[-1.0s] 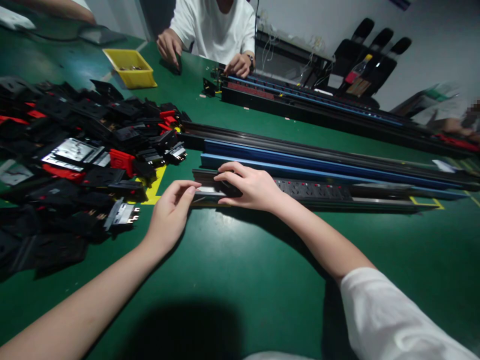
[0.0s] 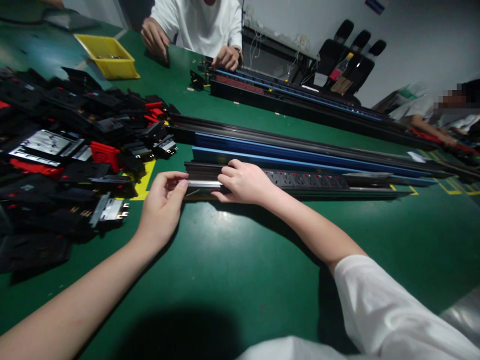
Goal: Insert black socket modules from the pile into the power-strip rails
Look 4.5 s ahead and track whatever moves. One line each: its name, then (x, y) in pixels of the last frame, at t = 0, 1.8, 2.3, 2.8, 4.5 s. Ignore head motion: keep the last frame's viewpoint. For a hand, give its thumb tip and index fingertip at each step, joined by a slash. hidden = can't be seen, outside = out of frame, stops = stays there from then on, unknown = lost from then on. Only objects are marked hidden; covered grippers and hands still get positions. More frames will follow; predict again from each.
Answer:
black socket module: hidden (136, 172) hidden hidden (163, 179)
left hand: (188, 181)/(186, 176) (173, 187)/(123, 158) unknown

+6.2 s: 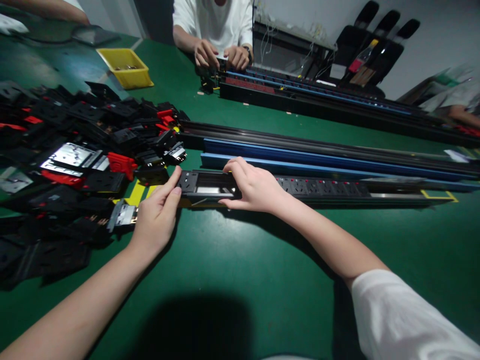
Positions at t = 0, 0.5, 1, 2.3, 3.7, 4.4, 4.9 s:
black socket module: (188, 182) (195, 184) (226, 185) (230, 187) (233, 189) hidden hidden
black socket module: (151, 174) (151, 174) (151, 174) (151, 174) (151, 174) (154, 174) (176, 185)
left hand: (183, 190)/(180, 170) (195, 191)/(185, 180) (208, 206)/(214, 190) (199, 199)/(195, 186) (200, 198)/(195, 186) (184, 191)/(172, 173) (187, 192)/(190, 187)
right hand: (221, 202)/(225, 173) (222, 202)/(222, 166) (221, 202)/(221, 167) (225, 204)/(216, 173) (221, 203)/(225, 182) (219, 203)/(232, 185) (219, 202)/(232, 187)

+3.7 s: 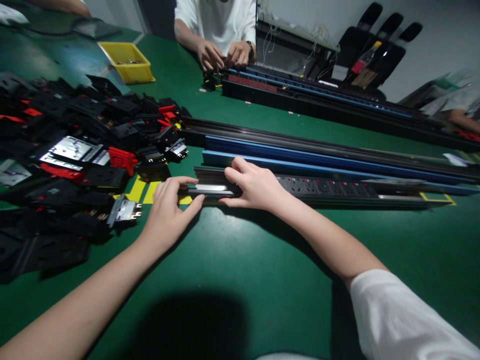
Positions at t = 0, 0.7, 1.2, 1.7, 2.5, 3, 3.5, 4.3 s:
black socket module: (154, 168) (156, 170) (178, 181) (181, 177) (183, 182) (177, 180) (183, 181) hidden
left hand: (201, 196)/(197, 183) (185, 188)/(173, 170) (188, 189)/(191, 184) (186, 191)/(167, 166) (189, 186)/(185, 165) (175, 180)/(168, 169) (177, 177)/(176, 164) unknown

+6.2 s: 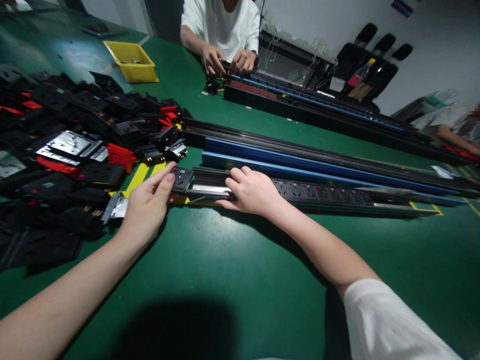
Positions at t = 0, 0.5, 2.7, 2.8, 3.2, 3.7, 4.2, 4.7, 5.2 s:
black socket module: (181, 181) (181, 180) hidden hidden (199, 182) (230, 185) (231, 186) stops
right hand: (217, 201)/(231, 188) (217, 202)/(230, 188) (227, 203)/(218, 168) (230, 203)/(218, 168) (230, 201)/(219, 168) (229, 202)/(217, 169) (231, 203)/(217, 167) (233, 200)/(215, 169) (233, 200)/(216, 172)

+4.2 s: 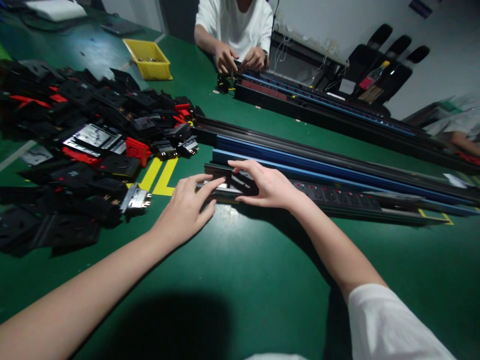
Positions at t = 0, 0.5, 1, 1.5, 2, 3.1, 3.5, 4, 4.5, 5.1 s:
black socket module with shiny face: (135, 199) (135, 199) (135, 199) (135, 199) (135, 196) (137, 194) (139, 194) (139, 193) (145, 192) (165, 177)
left hand: (214, 202)/(224, 180) (212, 200)/(215, 177) (215, 204)/(215, 180) (214, 204)/(213, 177) (213, 206)/(211, 174) (210, 203)/(205, 175) stops
right hand: (240, 199)/(229, 164) (242, 197)/(228, 166) (242, 197)/(228, 169) (241, 198)/(227, 174) (239, 198)/(230, 181) stops

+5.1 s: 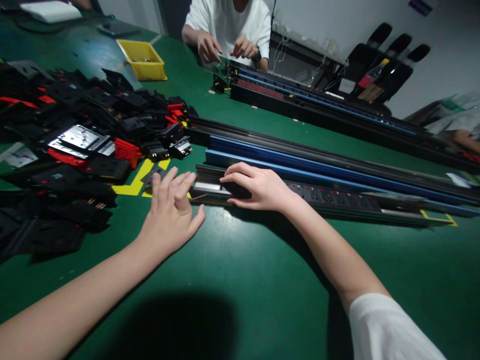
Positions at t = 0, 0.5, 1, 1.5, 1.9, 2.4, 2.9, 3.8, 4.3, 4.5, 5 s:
black socket module with shiny face: (155, 179) (171, 182) (177, 180) (181, 181) (179, 178) (183, 180) (179, 179) (180, 178) (185, 179) (185, 179) (193, 182)
left hand: (200, 207)/(195, 175) (186, 190)/(173, 164) (186, 184)/(163, 161) (189, 185)/(172, 169) (179, 175)/(168, 168) (176, 171)/(181, 166) (178, 172)/(177, 161) (165, 163)/(181, 165) (174, 168)/(184, 165) (173, 169)/(181, 165) (186, 175)/(191, 162)
right hand: (232, 200)/(222, 183) (232, 200)/(221, 184) (232, 200)/(217, 187) (231, 200)/(221, 190) (231, 200)/(228, 192) (231, 203)/(228, 196) (232, 203)/(227, 196) (231, 203)/(227, 196) (231, 203)/(227, 196) (231, 203)/(228, 195) (231, 202)/(224, 185)

